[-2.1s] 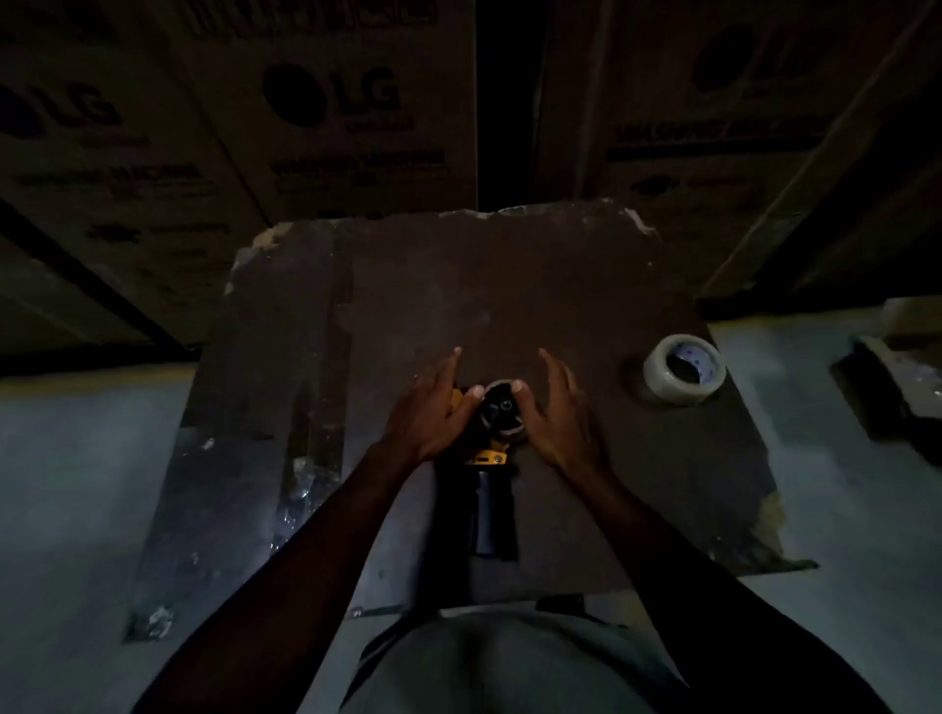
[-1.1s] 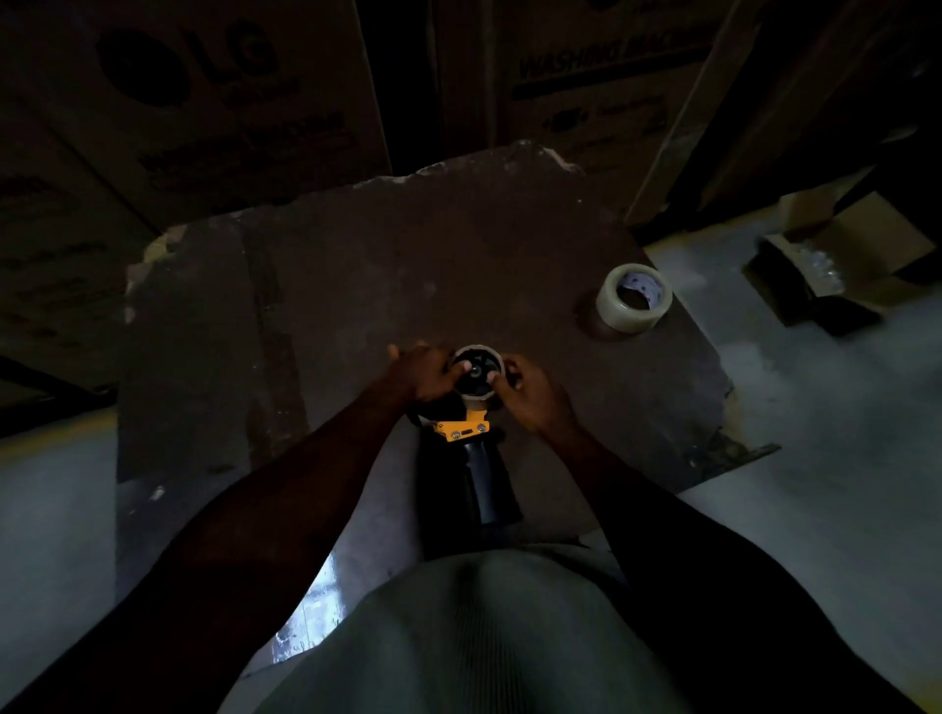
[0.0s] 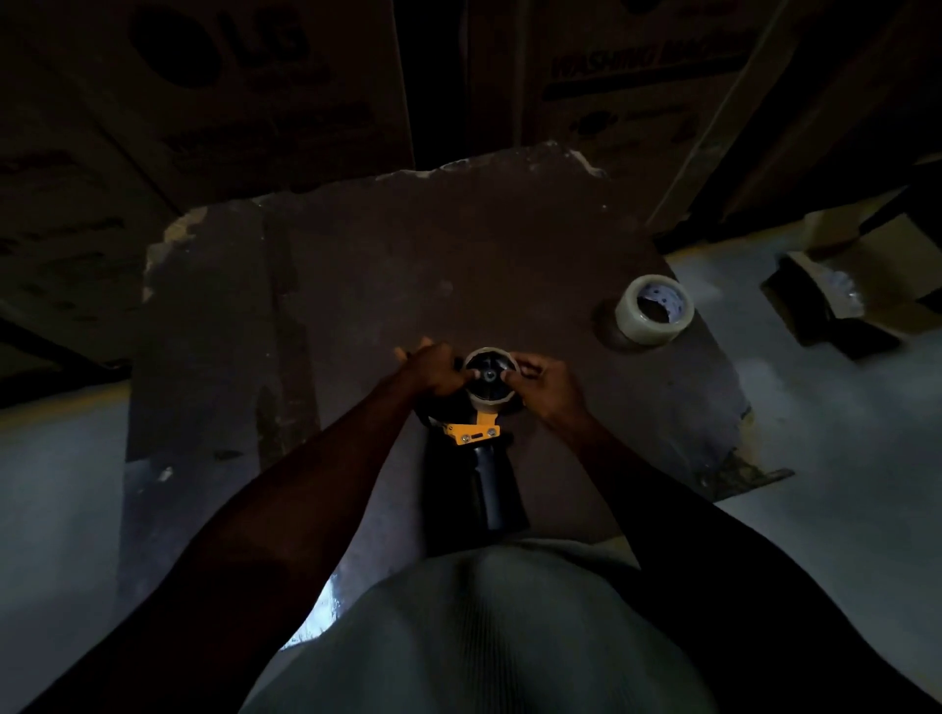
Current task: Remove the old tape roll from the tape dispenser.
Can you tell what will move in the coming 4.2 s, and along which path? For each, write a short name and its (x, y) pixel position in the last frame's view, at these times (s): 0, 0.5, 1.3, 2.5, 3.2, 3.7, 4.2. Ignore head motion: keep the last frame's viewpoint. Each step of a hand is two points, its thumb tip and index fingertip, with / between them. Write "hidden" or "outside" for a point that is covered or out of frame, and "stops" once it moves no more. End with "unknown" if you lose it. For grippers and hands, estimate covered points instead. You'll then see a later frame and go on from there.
nearly empty cardboard tape roll: (490, 375) (491, 373) (494, 371) (497, 366) (503, 362) (502, 360) (515, 342)
left hand: (480, 371)/(460, 379) (486, 368)/(467, 374) (486, 371)/(470, 380) (490, 368)/(475, 373) (497, 349)/(473, 377) (490, 337)/(469, 376) (496, 323)/(477, 359)
right hand: (505, 378)/(506, 361) (505, 377)/(507, 364) (496, 375)/(509, 368) (492, 368)/(509, 362) (499, 360)/(505, 371) (516, 349)/(510, 357) (530, 330)/(528, 344)

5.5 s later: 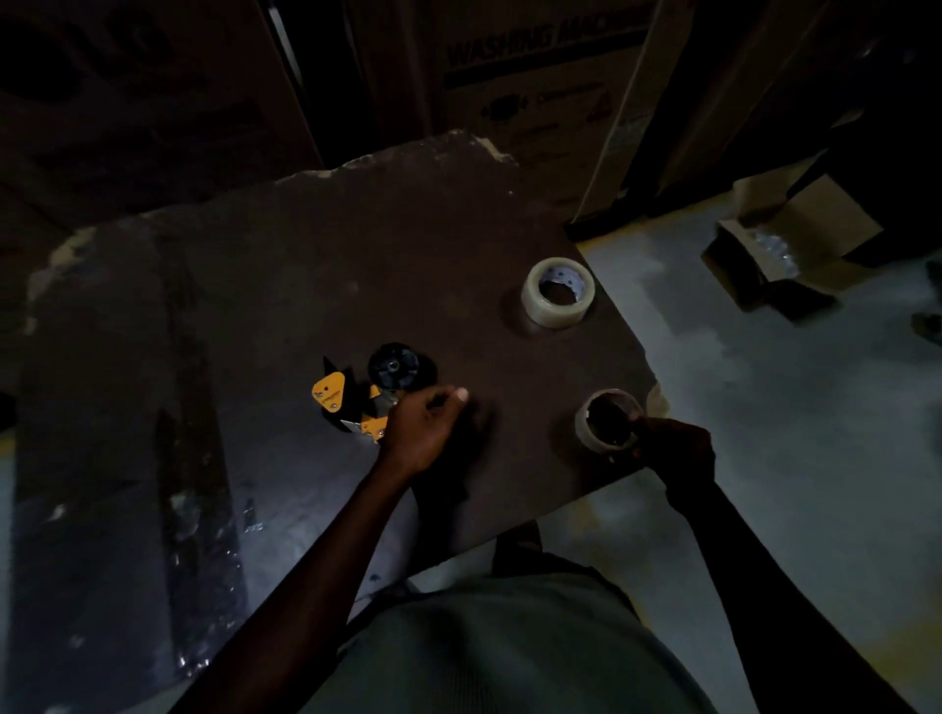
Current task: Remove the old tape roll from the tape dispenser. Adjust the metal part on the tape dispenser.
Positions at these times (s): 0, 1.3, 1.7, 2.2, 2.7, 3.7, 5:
yellow and black tape dispenser: (371, 421) (381, 424) (376, 420) (361, 335) (316, 219) (313, 190) (372, 365)
left hand: (461, 392)/(469, 396) (351, 457)/(362, 471) (337, 440)/(354, 456) (297, 332)/(331, 364) (241, 209)/(273, 225) (246, 227)/(279, 227) (269, 356)/(285, 360)
right hand: (636, 433)/(635, 435) (382, 452)/(391, 466) (383, 456)/(384, 463) (357, 380)/(355, 387) (302, 268)/(301, 282) (292, 245)/(293, 257) (368, 400)/(363, 413)

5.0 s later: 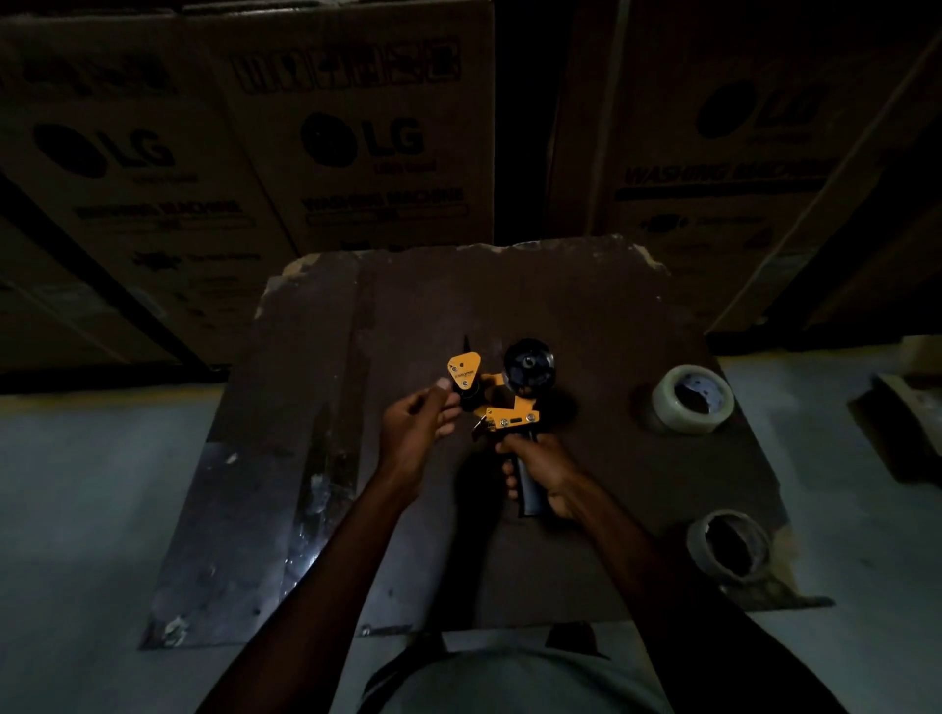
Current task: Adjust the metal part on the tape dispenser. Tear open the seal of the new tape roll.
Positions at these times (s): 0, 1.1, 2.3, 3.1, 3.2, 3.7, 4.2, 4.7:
yellow and black tape dispenser: (512, 415) (517, 453) stops
full roll of clear tape: (693, 399) (693, 399) (693, 399) (702, 404) (706, 406) (689, 407) (634, 386) (608, 380)
left hand: (445, 383)/(454, 390) (497, 423)/(495, 417) (678, 425)/(669, 417) (689, 429)/(683, 424) (694, 430)/(694, 425) (691, 395)/(694, 412) (638, 365)/(638, 389) (615, 372)/(612, 385)
right hand: (502, 444)/(497, 455) (533, 467)/(557, 484) (727, 443)/(710, 401) (701, 413)/(705, 414) (704, 408)/(713, 414) (707, 378)/(680, 409) (642, 390)/(634, 382) (620, 360)/(618, 351)

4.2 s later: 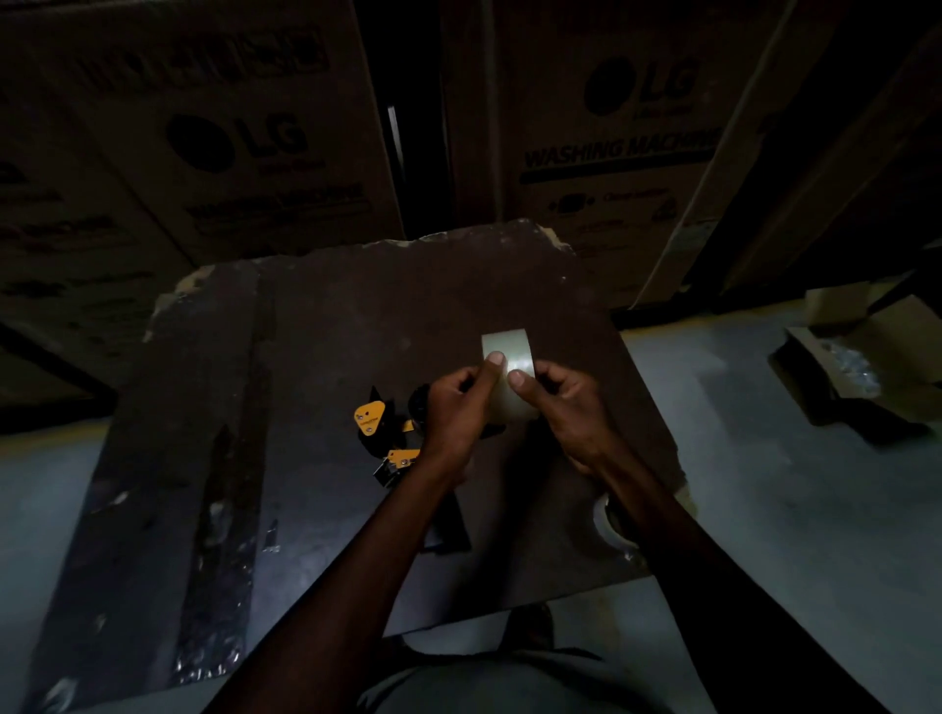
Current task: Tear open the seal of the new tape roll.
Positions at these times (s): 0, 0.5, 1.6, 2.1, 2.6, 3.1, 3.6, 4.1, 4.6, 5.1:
full roll of clear tape: (508, 374) (474, 371) (454, 364) (446, 372) (448, 378) (447, 379) (447, 382) (455, 384) (457, 386) (460, 368)
left hand: (501, 353)/(509, 376) (472, 364)/(480, 376) (444, 347)/(457, 366) (439, 347)/(452, 370) (437, 339)/(452, 360) (435, 342)/(449, 364) (442, 331)/(448, 367) (444, 321)/(449, 352) (444, 333)/(456, 378) (430, 324)/(442, 379)
right hand: (512, 378)/(506, 370) (478, 350)/(489, 340) (459, 337)/(475, 327) (450, 351)/(466, 326) (447, 362)/(465, 330) (448, 352)/(456, 329) (443, 368)/(447, 323) (452, 376)/(448, 327) (467, 375)/(436, 326) (470, 347)/(453, 323)

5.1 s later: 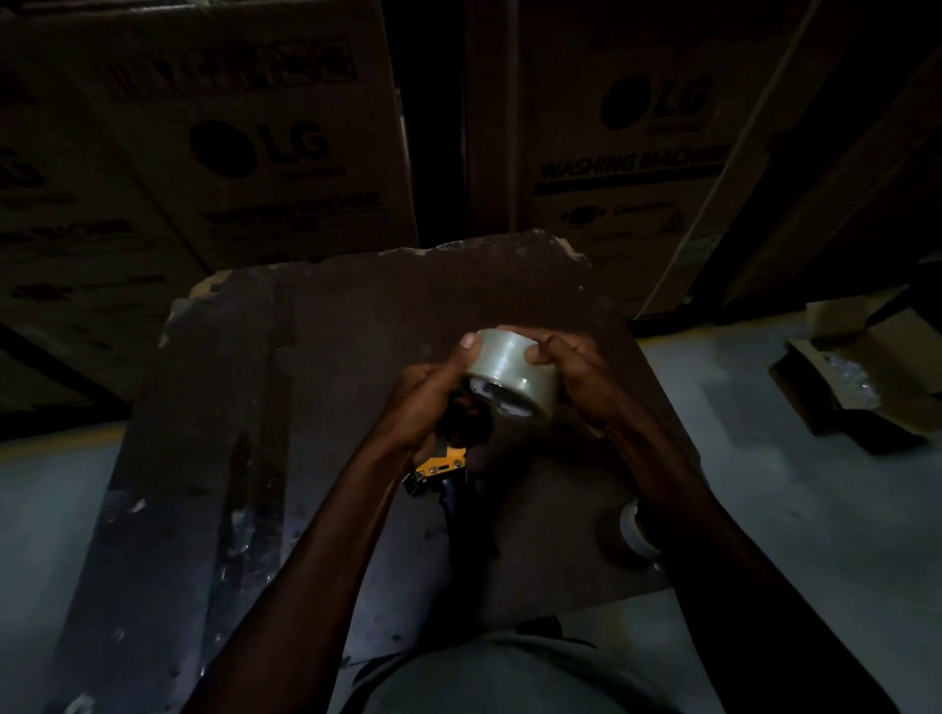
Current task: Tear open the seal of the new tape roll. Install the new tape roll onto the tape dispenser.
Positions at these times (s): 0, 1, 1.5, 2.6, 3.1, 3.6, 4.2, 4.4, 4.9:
full roll of clear tape: (512, 375) (526, 363) (539, 359) (540, 375) (501, 392) (492, 390) (474, 384) (462, 388) (457, 397)
left hand: (481, 331)/(483, 387) (480, 340)/(482, 356) (460, 343)/(470, 354) (432, 367)/(439, 362) (430, 367)/(439, 361) (413, 369)/(420, 358) (412, 361)/(422, 376) (420, 366)/(428, 383) (423, 381)/(425, 398)
right hand: (520, 355)/(499, 331) (520, 340)/(533, 317) (528, 338)/(543, 309) (536, 381)/(536, 329) (510, 419)/(496, 347) (505, 419)/(489, 350) (479, 418)/(470, 355) (473, 423)/(464, 366) (460, 435)/(454, 380)

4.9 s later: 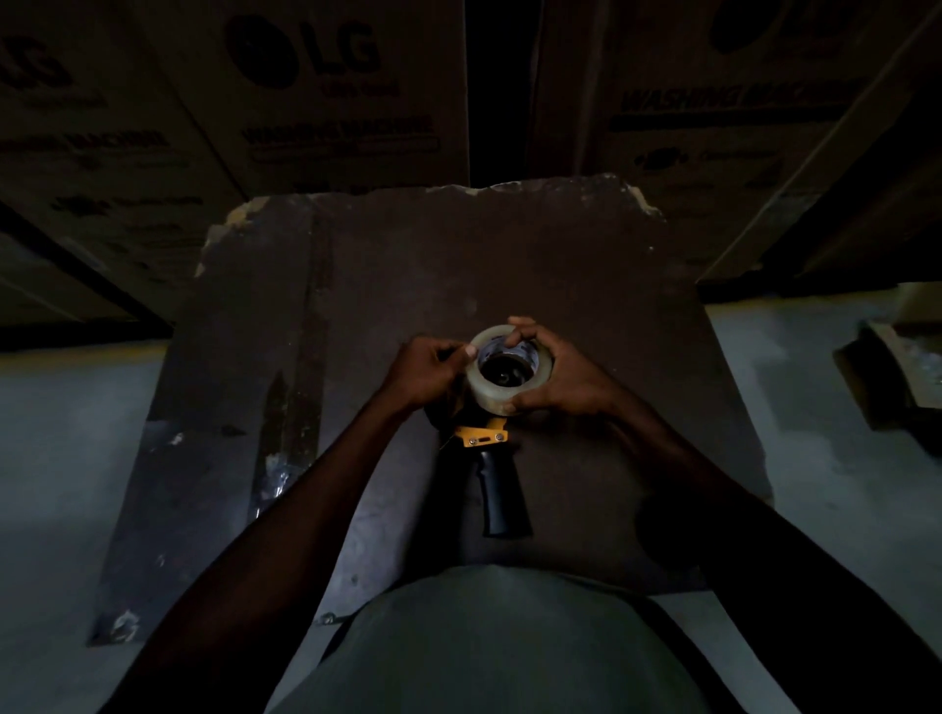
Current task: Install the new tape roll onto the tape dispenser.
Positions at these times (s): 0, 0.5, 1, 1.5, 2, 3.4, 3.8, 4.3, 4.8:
left hand: (473, 346)/(472, 364) (468, 355)/(472, 359) (465, 353)/(473, 359) (473, 365)/(481, 351) (467, 351)/(473, 345) (474, 377)/(474, 351) (474, 372)/(475, 352) (483, 389)/(471, 368) (480, 422)/(464, 383)
right hand: (508, 410)/(507, 349) (499, 414)/(496, 343) (527, 353)/(522, 348) (526, 351)/(517, 369) (527, 345)/(522, 379) (525, 361)/(554, 387) (522, 367)/(533, 398) (528, 365)/(524, 390) (536, 368)/(533, 398)

